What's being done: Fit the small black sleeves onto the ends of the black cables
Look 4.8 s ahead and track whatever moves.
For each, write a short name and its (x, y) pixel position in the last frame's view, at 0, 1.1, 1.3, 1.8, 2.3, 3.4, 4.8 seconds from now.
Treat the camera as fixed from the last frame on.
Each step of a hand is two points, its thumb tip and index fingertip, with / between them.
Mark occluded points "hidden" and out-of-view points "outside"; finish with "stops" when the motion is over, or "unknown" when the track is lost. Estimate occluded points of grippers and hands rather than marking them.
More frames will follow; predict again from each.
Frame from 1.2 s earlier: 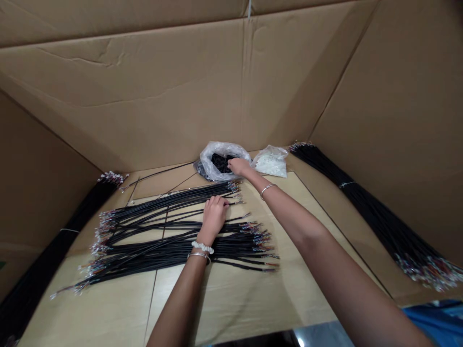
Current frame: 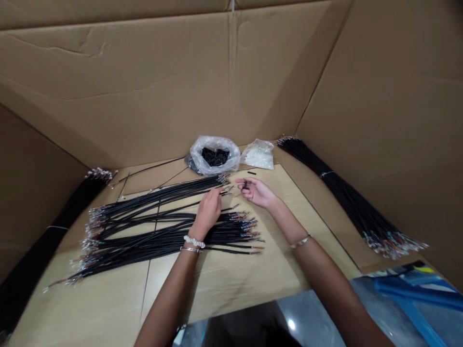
small black sleeve: (245, 185) hidden hidden hidden (235, 202) (233, 203) (228, 207)
left hand: (221, 197)/(224, 192) (233, 206)/(231, 211) (233, 208)/(232, 212) (229, 208)/(229, 210) (229, 204)/(229, 206) (229, 206)/(231, 206) (225, 209)/(226, 212)
right hand: (242, 180)/(237, 181) (233, 201)/(237, 210) (233, 201)/(240, 211) (234, 202)/(237, 211) (234, 199)/(239, 201) (235, 201)/(237, 204) (229, 206)/(232, 212)

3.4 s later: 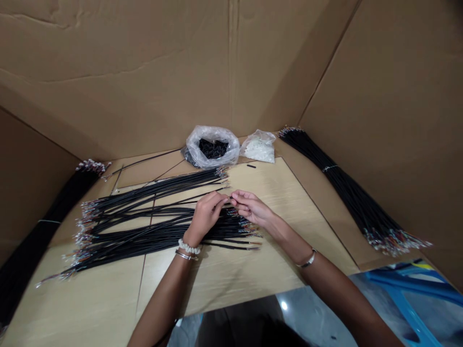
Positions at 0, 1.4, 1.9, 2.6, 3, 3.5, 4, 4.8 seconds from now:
right hand: (232, 196)/(235, 198) (226, 201)/(229, 207) (228, 199)/(232, 211) (231, 193)/(237, 206) (232, 195)/(238, 208) (239, 199)/(233, 197) stops

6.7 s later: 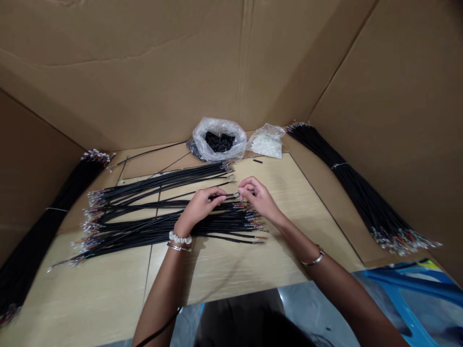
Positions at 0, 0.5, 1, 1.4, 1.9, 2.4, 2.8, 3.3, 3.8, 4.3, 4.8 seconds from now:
black cable with wire terminals: (161, 200) (161, 200) (161, 200) (161, 200) (161, 200) (161, 200) (161, 203) (163, 203) (157, 187) hidden hidden
left hand: (226, 198)/(227, 197) (227, 197)/(226, 198) (230, 199)/(229, 199) (235, 202)/(235, 200) (222, 195)/(219, 196) (204, 190)/(204, 185) (212, 194)/(212, 190) (214, 192)/(211, 193) (206, 185)/(212, 176) (236, 194)/(239, 191) (236, 195)/(235, 198)
right hand: (238, 189)/(239, 190) (236, 194)/(236, 198) (236, 194)/(240, 206) (236, 194)/(244, 208) (240, 189)/(249, 203) (243, 190)/(244, 200) (251, 186)/(246, 185) (222, 138)/(220, 141) (218, 147)/(222, 151) (241, 159)/(240, 159) (236, 189)/(243, 200)

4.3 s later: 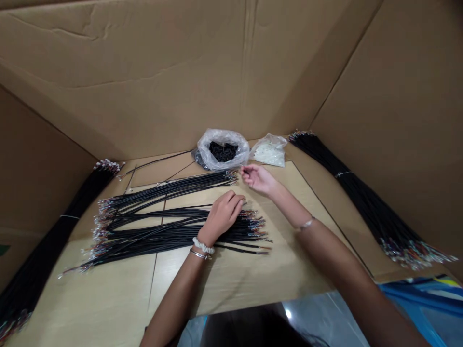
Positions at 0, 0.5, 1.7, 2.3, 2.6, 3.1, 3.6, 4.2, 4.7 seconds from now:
small black sleeve: (244, 172) hidden hidden (243, 200) (242, 200) (241, 199) (241, 199) (240, 201) (235, 205)
right hand: (244, 168)/(244, 169) (240, 198)/(247, 208) (247, 199)/(242, 201) (245, 195)/(243, 198) (245, 197)/(242, 198) (244, 196)/(243, 197) (243, 196)/(242, 197) (241, 199)/(241, 200) (241, 200)/(239, 195)

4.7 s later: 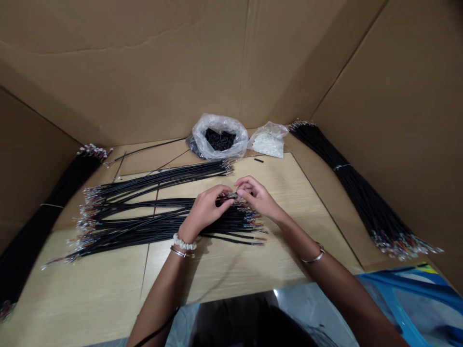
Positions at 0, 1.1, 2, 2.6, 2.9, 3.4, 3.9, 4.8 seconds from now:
left hand: (234, 201)/(232, 192) (229, 199)/(229, 200) (233, 199)/(235, 195) (240, 198)/(241, 199) (240, 197)/(240, 199) (241, 200)/(240, 199) (236, 195)/(236, 196) (235, 194)/(235, 195)
right hand: (237, 191)/(235, 186) (231, 192)/(236, 205) (236, 188)/(243, 202) (240, 190)/(248, 202) (241, 191)/(246, 199) (241, 194)/(246, 200) (244, 192)/(240, 182) (239, 194)/(241, 192)

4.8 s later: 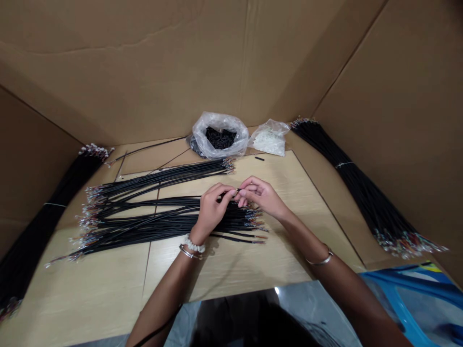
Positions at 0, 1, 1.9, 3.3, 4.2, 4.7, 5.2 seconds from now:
small black sleeve: (238, 190) (238, 193) (228, 192) hidden hidden hidden hidden
left hand: (235, 192)/(236, 194) (237, 195)/(236, 197) (225, 193)/(225, 193) (227, 200)/(225, 202) (187, 185)/(186, 199) (134, 202)/(131, 204) (125, 202)/(123, 203)
right hand: (239, 192)/(242, 190) (241, 194)/(240, 192) (239, 190)/(239, 191) (237, 192)/(239, 200) (227, 213)/(224, 202) (188, 225)/(198, 203) (134, 228)/(148, 209)

